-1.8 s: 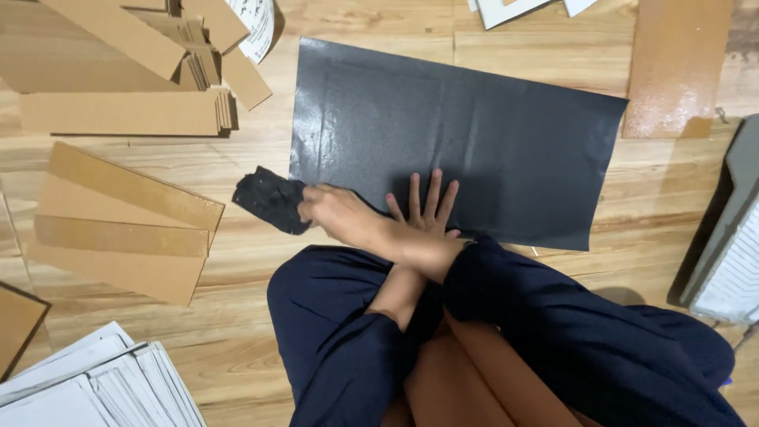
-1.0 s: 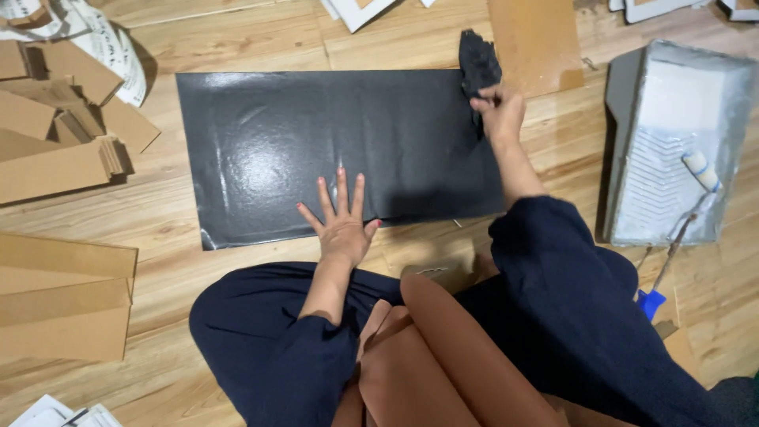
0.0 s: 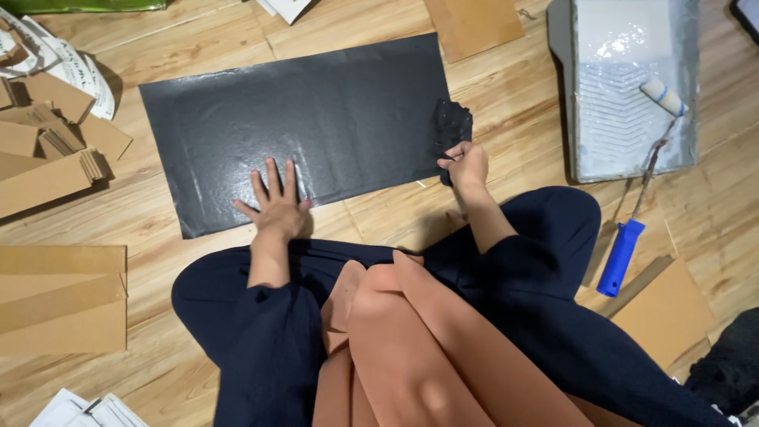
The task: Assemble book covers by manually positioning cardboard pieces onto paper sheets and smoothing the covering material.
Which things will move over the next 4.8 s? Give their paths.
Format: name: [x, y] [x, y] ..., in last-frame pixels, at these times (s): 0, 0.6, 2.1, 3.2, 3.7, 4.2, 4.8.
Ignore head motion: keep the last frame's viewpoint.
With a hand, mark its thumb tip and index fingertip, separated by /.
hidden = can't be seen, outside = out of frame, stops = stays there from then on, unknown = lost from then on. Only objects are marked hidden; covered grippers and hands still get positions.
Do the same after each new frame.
black cloth: [452, 133] [274, 165] [306, 83] [326, 149] [332, 41] [419, 153] [541, 148]
left hand: [307, 201]/[288, 163] [249, 186]/[255, 149] [289, 193]/[266, 135] [294, 198]/[266, 128] [296, 196]/[267, 124] [298, 196]/[254, 143] [319, 227]/[273, 187]
right hand: [441, 164]/[447, 156] [286, 205]/[277, 199] [321, 99]/[325, 102] [343, 170]/[353, 183] [340, 76]/[341, 69] [430, 179]/[427, 167] [460, 147]/[470, 139]

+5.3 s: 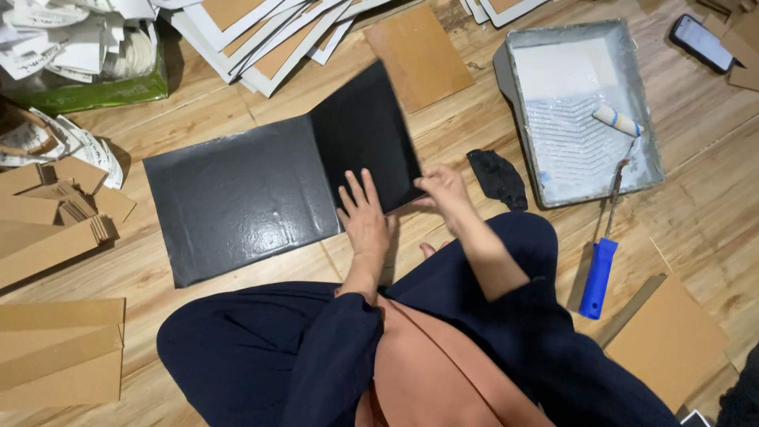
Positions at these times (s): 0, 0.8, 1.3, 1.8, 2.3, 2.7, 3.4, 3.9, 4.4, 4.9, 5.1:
black book cover with cardboard backing: [311, 180] [243, 156] [294, 209] outside outside hidden hidden hidden hidden hidden hidden
left hand: [393, 219]/[363, 171] [179, 244]/[170, 242] [230, 268]/[221, 269] outside [143, 249]/[154, 248] [170, 236]/[174, 241] [83, 314]/[88, 305] outside outside outside outside
right hand: [414, 180]/[424, 174] [393, 191]/[385, 197] [393, 205]/[403, 199] outside [374, 175]/[371, 177] [361, 194]/[365, 192] [369, 204]/[365, 207] [356, 209]/[358, 218] [356, 213]/[356, 225] stops

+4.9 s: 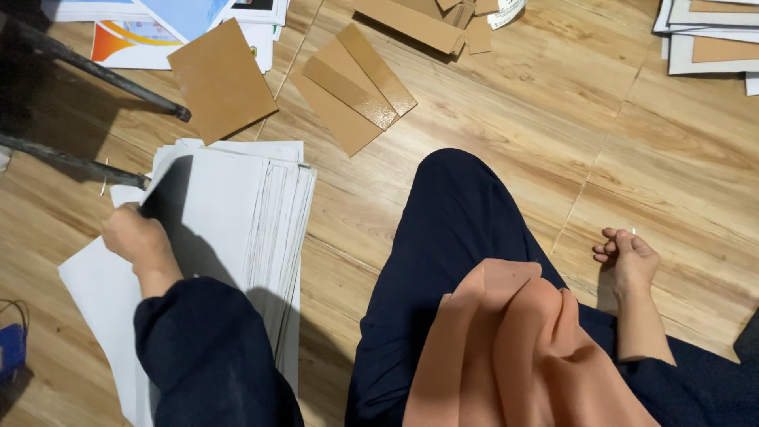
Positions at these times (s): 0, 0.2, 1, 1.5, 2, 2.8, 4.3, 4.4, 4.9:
white paper sheet: [148, 243] [146, 255] [665, 62] [608, 177] [604, 162] [611, 159] [633, 168] [607, 172] [637, 174]
large brown cardboard panel: outside outside outside outside outside outside [587, 58] [550, 38] [512, 72]
left hand: [130, 232]/[124, 215] [139, 231]/[134, 206] [676, 174]/[709, 166] [626, 279]/[655, 253] [585, 209]/[609, 165] [758, 218]/[752, 184] [557, 99]/[543, 96] [528, 85]/[519, 82] [495, 90]/[485, 92]
right hand: [619, 230]/[608, 234] [618, 230]/[607, 235] outside/[705, 215] [702, 247]/[713, 234] outside outside [655, 190]/[705, 164] [608, 198]/[653, 174] [658, 214]/[710, 190]

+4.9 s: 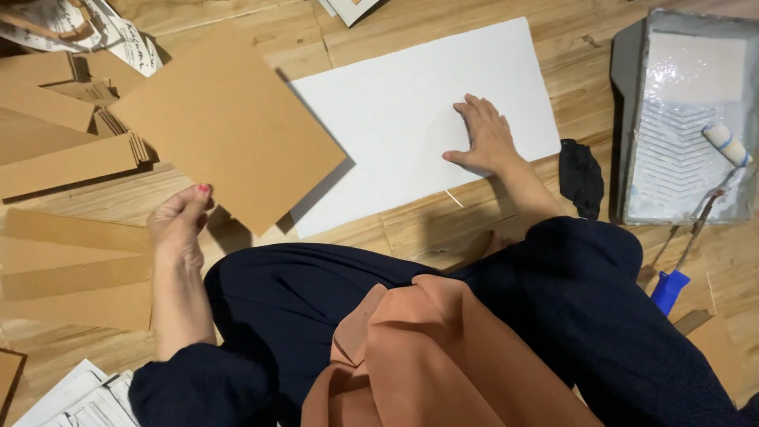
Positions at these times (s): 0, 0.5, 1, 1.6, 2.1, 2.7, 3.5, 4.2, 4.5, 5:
large brown cardboard panel: [228, 128] [343, 139] [335, 146] stops
left hand: [209, 185]/[204, 190] [302, 168]/[298, 173] [297, 172]/[291, 174] stops
right hand: [439, 158]/[458, 106] [413, 147]/[408, 143] [396, 158]/[396, 153] stops

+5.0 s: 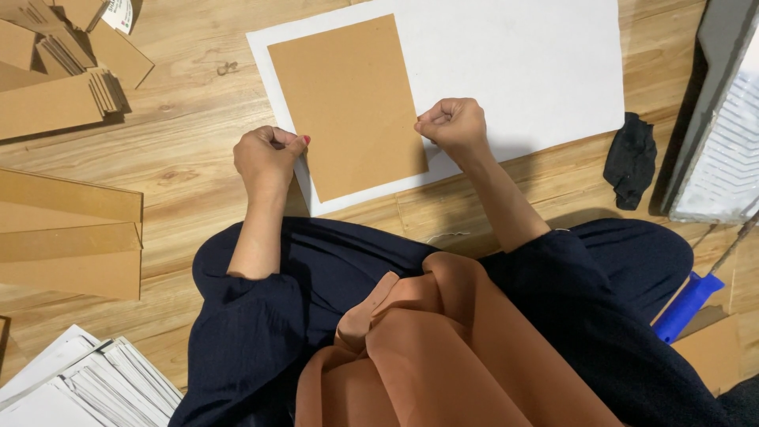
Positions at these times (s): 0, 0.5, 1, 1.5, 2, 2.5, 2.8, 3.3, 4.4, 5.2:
narrow brown cardboard strip: [69, 195] [69, 195] [69, 195] [69, 195] [69, 195] [69, 195] [69, 195] [69, 195] [167, 133] [455, 44]
left hand: [304, 140]/[295, 144] [303, 137]/[297, 141] [302, 108]/[304, 48] [302, 110]/[307, 54] [337, 176]/[316, 57] [341, 171]/[338, 115] [344, 169]/[340, 117] [290, 185]/[281, 144] [200, 186]/[202, 183] [392, 141]/[336, 74]
right hand: [422, 128]/[421, 122] [424, 127]/[423, 121] [430, 95]/[381, 30] [413, 97]/[374, 37] [411, 102]/[377, 36] [416, 106]/[373, 37] [419, 122]/[395, 93] [411, 186]/[404, 157] [381, 167]/[374, 156] [453, 92]/[454, 91]

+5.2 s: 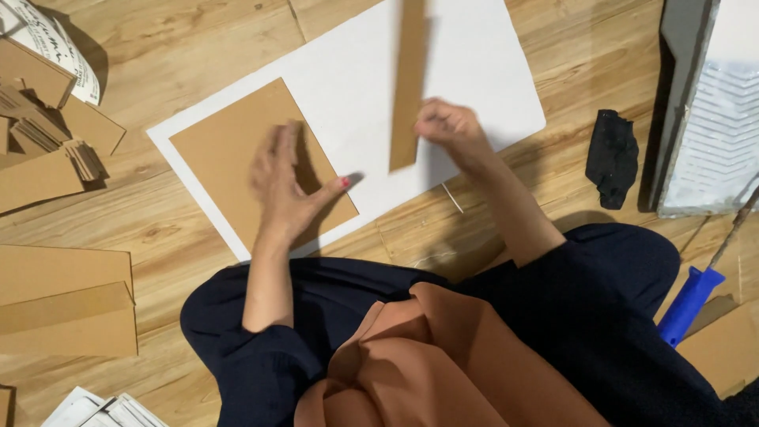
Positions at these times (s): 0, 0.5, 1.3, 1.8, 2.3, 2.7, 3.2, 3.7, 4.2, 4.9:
white paper sheet: [353, 119] [361, 125] [348, 136] [348, 136] [348, 136] [348, 136] [355, 135] [361, 131] stops
narrow brown cardboard strip: [409, 81] [473, 76] [352, 132] [330, 151] [331, 149] [332, 148] [344, 146] stops
left hand: [356, 184]/[295, 125] [320, 214]/[297, 132] [317, 219]/[292, 139] [312, 223]/[286, 143] [310, 223]/[283, 144] [329, 219]/[290, 134] [349, 205]/[324, 133] [355, 203]/[328, 129] [359, 206]/[329, 129] [360, 207]/[330, 128]
right hand: [414, 127]/[415, 125] [461, 122]/[461, 137] [382, 172]/[380, 171] [367, 183]/[366, 184] [367, 180]/[367, 182] [364, 179]/[366, 182] [376, 179]/[381, 179] stops

